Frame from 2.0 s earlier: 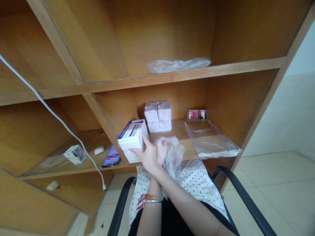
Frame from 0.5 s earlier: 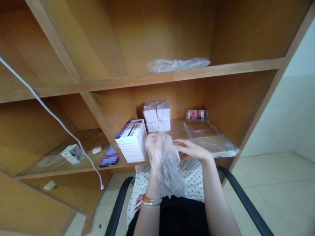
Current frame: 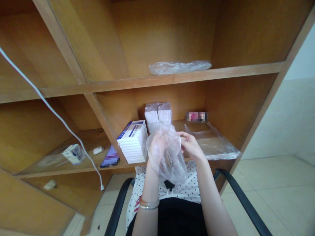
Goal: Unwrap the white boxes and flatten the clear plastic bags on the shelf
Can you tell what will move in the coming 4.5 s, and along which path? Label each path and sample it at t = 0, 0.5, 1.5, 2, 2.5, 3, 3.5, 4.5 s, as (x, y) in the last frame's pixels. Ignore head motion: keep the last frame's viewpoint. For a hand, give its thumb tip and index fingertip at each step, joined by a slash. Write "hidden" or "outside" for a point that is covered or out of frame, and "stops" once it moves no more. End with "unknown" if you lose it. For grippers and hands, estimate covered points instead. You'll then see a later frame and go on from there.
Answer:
clear plastic bag: (168, 152) (177, 138) (166, 139) (164, 140) (164, 144) (174, 146) (175, 143) (171, 145)
left hand: (162, 131)/(168, 131) (178, 148)/(175, 145) (169, 139)/(162, 124) (165, 136)/(164, 126) (160, 134)/(159, 123) (164, 139)/(164, 127) (169, 139)/(167, 131) (169, 146)/(167, 127)
right hand: (176, 140)/(175, 137) (182, 137)/(184, 135) (174, 139)/(174, 126) (171, 143)/(173, 127) (175, 137)/(176, 139) (190, 129)/(189, 130) (192, 129)/(191, 127) (176, 137)/(174, 129)

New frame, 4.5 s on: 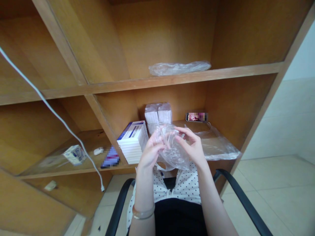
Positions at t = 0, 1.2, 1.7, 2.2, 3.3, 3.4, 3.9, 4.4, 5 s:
clear plastic bag: (171, 146) (178, 148) (177, 144) (172, 147) (171, 146) (172, 144) (171, 141) (175, 139) (177, 137)
left hand: (169, 146)/(167, 127) (138, 132)/(135, 137) (164, 142)/(160, 136) (165, 140)/(167, 142) (160, 135)/(160, 137) (159, 136)/(159, 137) (156, 136)/(156, 133) (155, 140)/(152, 133) (149, 137)/(148, 131)
right hand: (175, 138)/(174, 130) (202, 129)/(201, 128) (192, 132)/(191, 131) unknown

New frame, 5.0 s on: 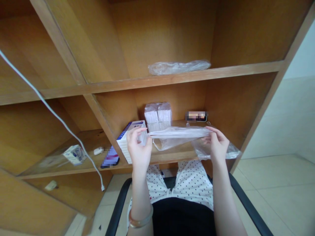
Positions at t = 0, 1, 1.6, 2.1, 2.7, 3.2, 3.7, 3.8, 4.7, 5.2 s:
clear plastic bag: (177, 136) (174, 138) (209, 138) (212, 143) (212, 142) (212, 144) (211, 144) (211, 144) (208, 141) (208, 141)
left hand: (148, 137)/(147, 131) (184, 151)/(188, 133) (196, 148)/(192, 138) (198, 143)/(197, 136) (216, 151)/(204, 139) (206, 136)/(199, 131) (202, 137)/(192, 131) (202, 137)/(191, 131) (221, 161)/(209, 140) (223, 157)/(210, 140)
right hand: (210, 132)/(206, 128) (216, 129)/(214, 121) (235, 140)/(236, 134) (235, 145)/(231, 139) (203, 135)/(205, 129) (206, 137)/(211, 132) (205, 131)/(205, 126) (205, 130)/(204, 126) (205, 132)/(204, 127) (207, 130)/(206, 126)

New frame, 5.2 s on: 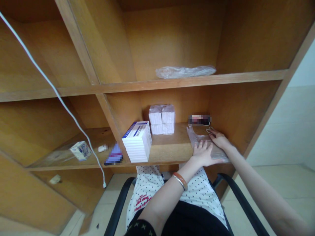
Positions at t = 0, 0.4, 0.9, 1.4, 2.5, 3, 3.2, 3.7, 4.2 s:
clear plastic bag: (156, 113) (156, 113) (156, 113) (155, 112) (153, 108) (161, 102) (173, 119) (172, 139) (176, 142)
small stack of white boxes: (156, 117) (156, 117) (156, 117) (155, 115) (152, 110) (161, 105) (172, 121) (172, 141) (176, 146)
left hand: (225, 161)/(212, 143) (222, 165)/(212, 144) (187, 133)/(181, 124) (161, 120)/(158, 111) (159, 111)/(147, 110) (170, 108)/(153, 106) (180, 129)/(161, 125) (181, 148)/(167, 142) (176, 136)/(174, 130)
right hand: (210, 134)/(208, 130) (210, 134)/(209, 130) (210, 134)/(208, 129) (210, 134)/(208, 130) (210, 134)/(208, 130) (203, 129)/(201, 127) (193, 124)/(187, 120) (177, 139)/(175, 132) (179, 138)/(177, 136)

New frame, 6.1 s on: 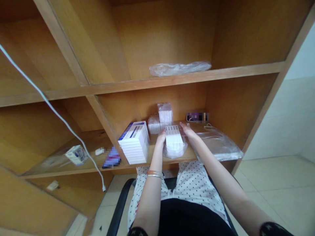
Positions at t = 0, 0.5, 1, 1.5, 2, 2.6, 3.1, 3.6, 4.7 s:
clear plastic bag: (175, 146) (174, 149) (176, 154) (177, 150) (176, 148) (189, 134) (180, 138) (182, 141) hidden
small stack of white boxes: (173, 139) (173, 139) (174, 139) (169, 136) (168, 130) (163, 131) (160, 139) (161, 140) (158, 142)
left hand: (166, 130)/(170, 130) (169, 147)/(169, 141) (176, 153)/(169, 129) (174, 140)/(158, 133) (159, 133)/(150, 131) (168, 145)/(165, 137) (163, 154)/(167, 138) (167, 157)/(175, 143) (167, 155)/(168, 140)

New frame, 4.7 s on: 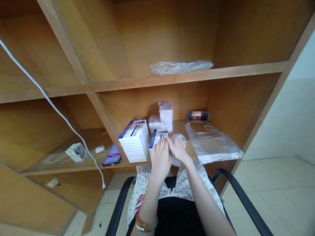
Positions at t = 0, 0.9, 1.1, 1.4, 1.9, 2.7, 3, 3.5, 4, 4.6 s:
clear plastic bag: hidden (174, 142) (174, 142) (177, 147) (178, 148) (170, 133) (169, 137) (170, 139) (172, 139) (177, 138)
small stack of white boxes: (158, 140) (154, 141) (154, 141) (153, 141) (154, 140) (149, 143) stops
left hand: (167, 153)/(168, 139) (163, 147)/(162, 138) (163, 146)/(162, 138) (162, 148)/(161, 138) (163, 145)/(162, 137) (165, 128)/(169, 130) (160, 129)/(168, 126) (169, 133)/(168, 129) (172, 135)/(170, 131) (166, 133)/(165, 134)

